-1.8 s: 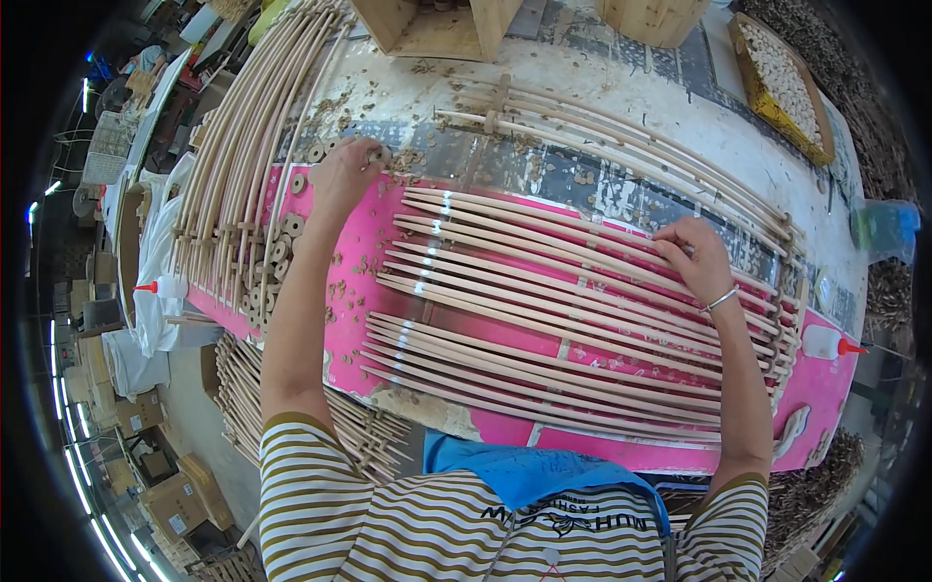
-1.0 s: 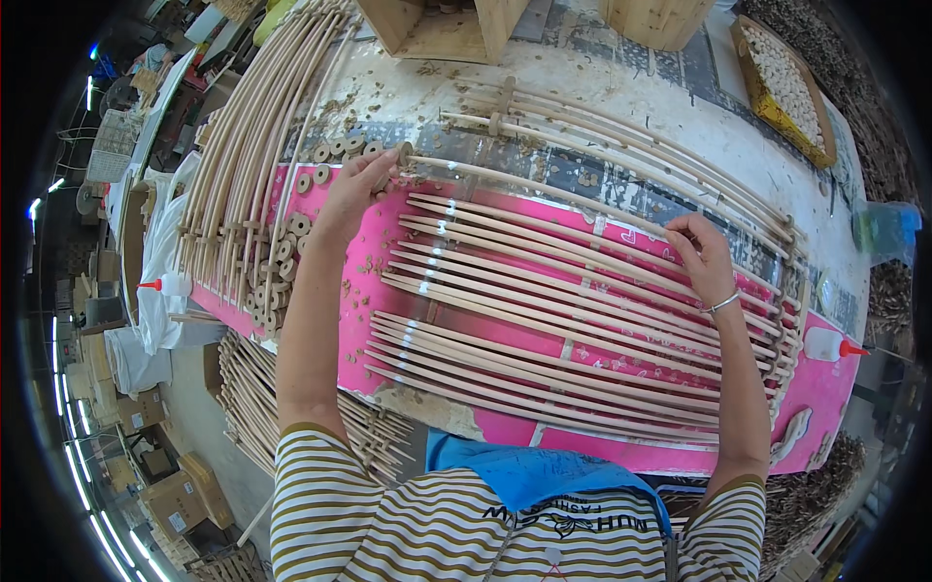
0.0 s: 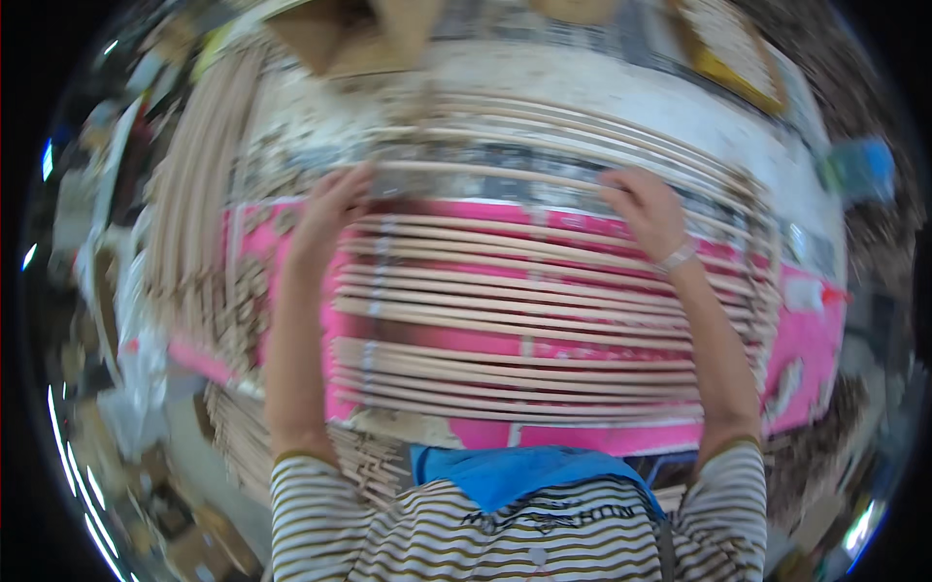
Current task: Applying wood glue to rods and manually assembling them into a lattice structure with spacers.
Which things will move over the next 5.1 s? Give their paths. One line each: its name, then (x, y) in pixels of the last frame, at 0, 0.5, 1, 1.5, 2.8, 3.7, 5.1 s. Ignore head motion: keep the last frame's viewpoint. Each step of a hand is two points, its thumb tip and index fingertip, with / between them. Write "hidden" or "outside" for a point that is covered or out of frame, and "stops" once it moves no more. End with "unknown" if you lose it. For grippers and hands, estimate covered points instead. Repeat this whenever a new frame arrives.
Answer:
long pointed wooden rod: (539, 175) (560, 182) (542, 183) (547, 176) (548, 168) stops
long pointed wooden rod: (536, 228) (536, 228) (536, 228) (536, 228) (540, 212) (533, 192) (542, 193)
brown spacer ring: (370, 169) (379, 165) (383, 171) (398, 165) stops
brown spacer ring: hidden hidden hidden hidden (314, 200) (351, 180) (390, 185)
left hand: (361, 166)/(369, 176) (356, 176)/(358, 192) (381, 190)/(382, 155) (395, 181)/(397, 151) (302, 191)/(324, 184) (349, 164)/(347, 157) (393, 197)/(391, 167)
right hand: (604, 193)/(606, 186) (593, 192)/(600, 190) (604, 194)/(608, 192) (608, 183)/(610, 184) (615, 227)/(615, 225) (608, 212)/(610, 206) (602, 208)/(606, 202)

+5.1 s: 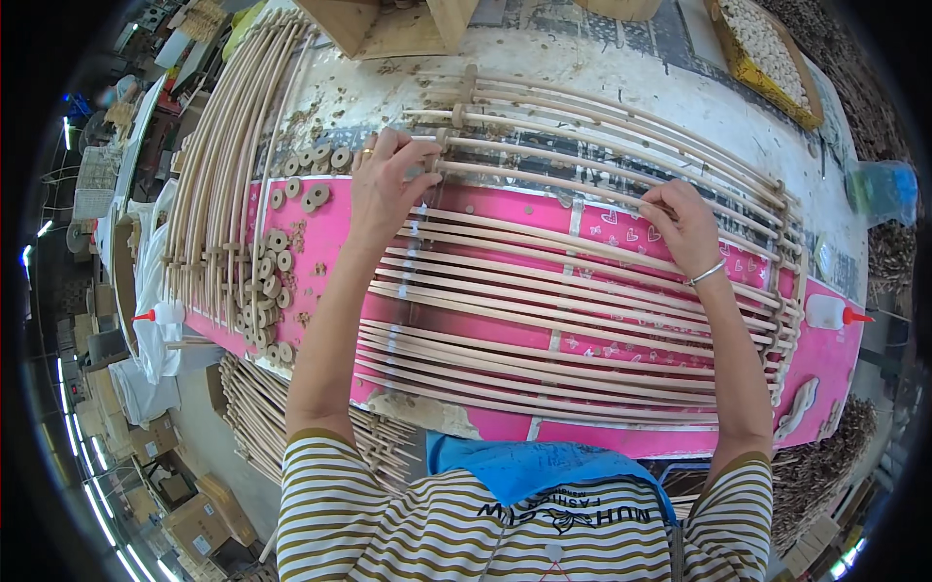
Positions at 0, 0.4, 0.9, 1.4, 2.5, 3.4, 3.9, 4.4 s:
long pointed wooden rod: (572, 240) (572, 240) (578, 239) (581, 227) (575, 200) (585, 203) stops
brown spacer ring: hidden hidden (343, 157) (337, 149) (372, 168) (398, 177) (421, 186) (433, 186)
left hand: (435, 179)/(435, 148) (435, 175)/(432, 145) (346, 167)/(345, 145) (341, 157)/(337, 142) (359, 174)/(346, 144) (379, 191)/(362, 148) (420, 202)/(424, 166) (392, 185)/(388, 153)
right hand: (644, 208)/(648, 203) (648, 204)/(653, 199) (644, 257)/(649, 252) (650, 254)/(653, 248) (637, 224)/(640, 217) (631, 217)/(634, 212) (644, 222)/(646, 218) (655, 228)/(658, 223)

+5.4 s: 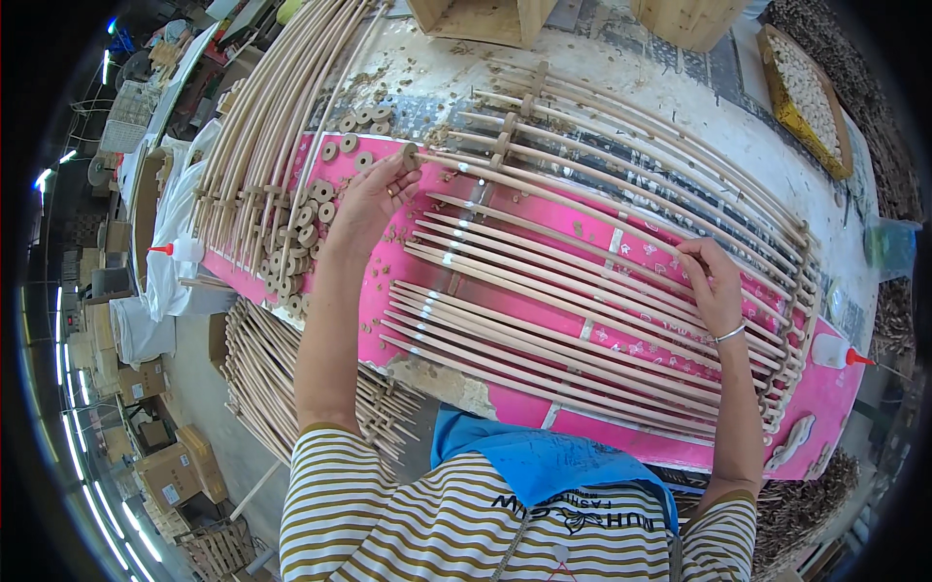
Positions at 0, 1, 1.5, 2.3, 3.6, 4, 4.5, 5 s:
long pointed wooden rod: (612, 220) (613, 213) (619, 225) (621, 233) (626, 194) (631, 193) hidden hidden
brown spacer ring: (409, 153) (441, 157) (434, 160) (476, 189) (501, 143) (501, 143) (501, 143) hidden
brown spacer ring: hidden hidden hidden hidden hidden (359, 162) (383, 170) (412, 179)
left hand: (393, 158)/(410, 153) (431, 157)/(441, 158) (429, 163)/(438, 160) (470, 199)/(477, 173) (366, 150)/(359, 127) (370, 165)/(362, 148) (389, 176)/(390, 161) (407, 175)/(417, 164)
right hand: (685, 257)/(684, 251) (676, 250)/(682, 238) (668, 249)/(674, 246) (672, 263)/(678, 253) (710, 220)/(712, 214) (712, 219)/(714, 213) (690, 274)/(694, 264) (681, 282)/(681, 276)

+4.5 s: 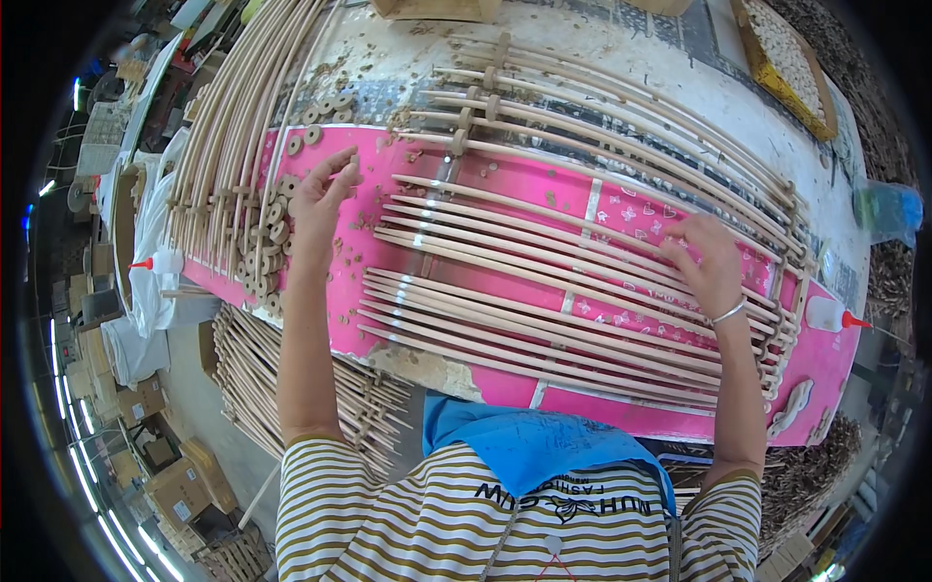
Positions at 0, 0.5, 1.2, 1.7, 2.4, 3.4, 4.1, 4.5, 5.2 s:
long pointed wooden rod: (588, 224) (583, 217) (583, 210) (589, 211) (594, 207) (603, 164) (608, 163) (605, 167) hidden
brown spacer ring: (349, 160) (378, 166) (416, 171) (413, 168) (436, 172) (462, 122) hidden hidden hidden
left hand: (354, 166)/(355, 150) (371, 162)/(382, 150) (413, 163)/(379, 136) (411, 162)/(384, 128) (431, 185)/(435, 149) (352, 143)/(339, 113) (340, 135)/(330, 111) (345, 111)/(343, 94) (342, 152)/(349, 138)
right hand: (673, 241)/(676, 230) (663, 249)/(664, 243) (660, 247)/(663, 235) (651, 236)/(656, 230) (662, 233)/(662, 228) (693, 197)/(695, 188) (701, 173)/(703, 166) (701, 170)/(700, 163) (650, 254)/(652, 244)

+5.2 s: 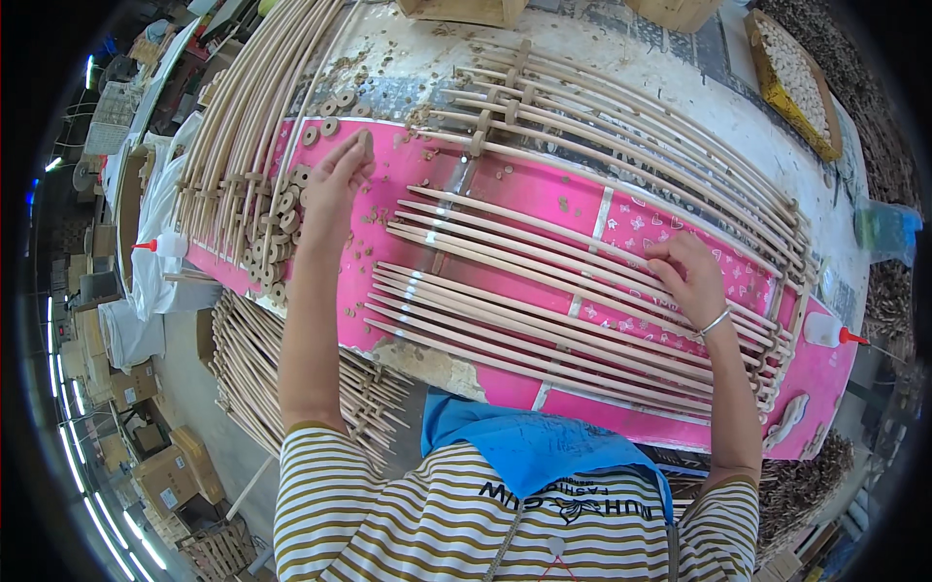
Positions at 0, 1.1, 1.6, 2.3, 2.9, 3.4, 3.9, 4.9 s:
long pointed wooden rod: (593, 242) (597, 223) (607, 220) (611, 214) (609, 211) stops
long pointed wooden rod: hidden hidden hidden (590, 258) (590, 258) (590, 258) (591, 257) (589, 215)
brown spacer ring: (364, 144) (417, 165) (437, 168) (456, 170) (466, 171) stops
left hand: (358, 145)/(365, 132) (404, 159)/(419, 158) (420, 161)/(434, 158) (447, 186)/(455, 152) (457, 188)/(468, 156) (347, 170)/(345, 149) (330, 154)/(326, 133) (363, 150)/(383, 143)
right hand: (656, 262)/(658, 252) (657, 257)/(662, 249) (647, 242)/(652, 232) (657, 236)/(659, 230) (654, 232)/(663, 227) (657, 268)/(660, 264) (651, 294)/(660, 282) (665, 258)/(668, 249)

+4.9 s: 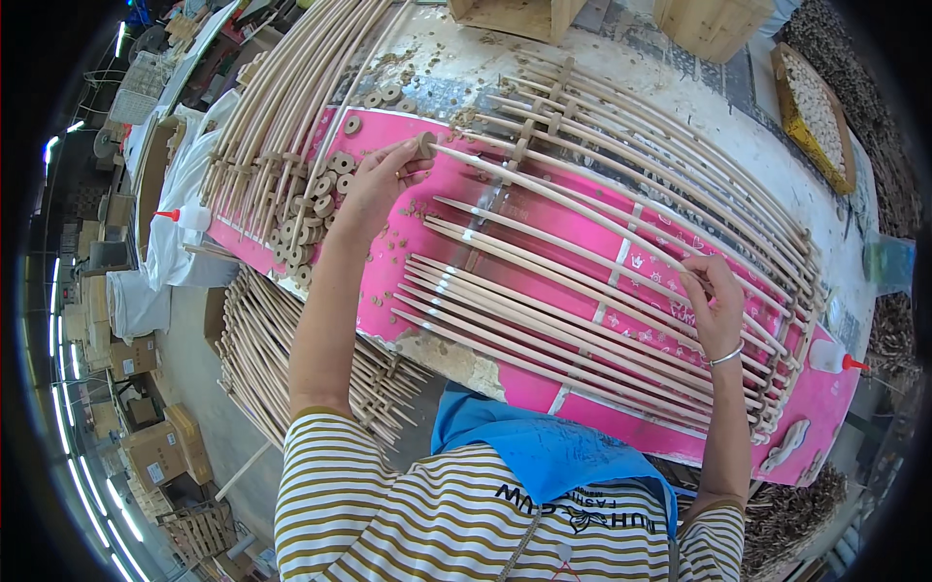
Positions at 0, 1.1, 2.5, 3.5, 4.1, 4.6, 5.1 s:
long pointed wooden rod: (619, 228) (619, 232) (627, 245) (637, 220) stops
long pointed wooden rod: (617, 268) (617, 268) (617, 268) (617, 268) (617, 268) (620, 269) (617, 225)
brown spacer ring: (425, 145) (451, 164) (490, 194) (512, 172) stops
left hand: (408, 143)/(427, 139) (437, 161)/(451, 162) (487, 208)/(496, 180) (437, 173)/(431, 140) (379, 139)/(374, 117) (422, 103)/(404, 101) (391, 124)/(402, 110)
right hand: (686, 275)/(690, 267) (666, 258)/(671, 256) (674, 272)/(679, 265) (712, 238)/(714, 232) (688, 292)/(693, 283) (677, 306)/(684, 297) (687, 278)/(688, 268)

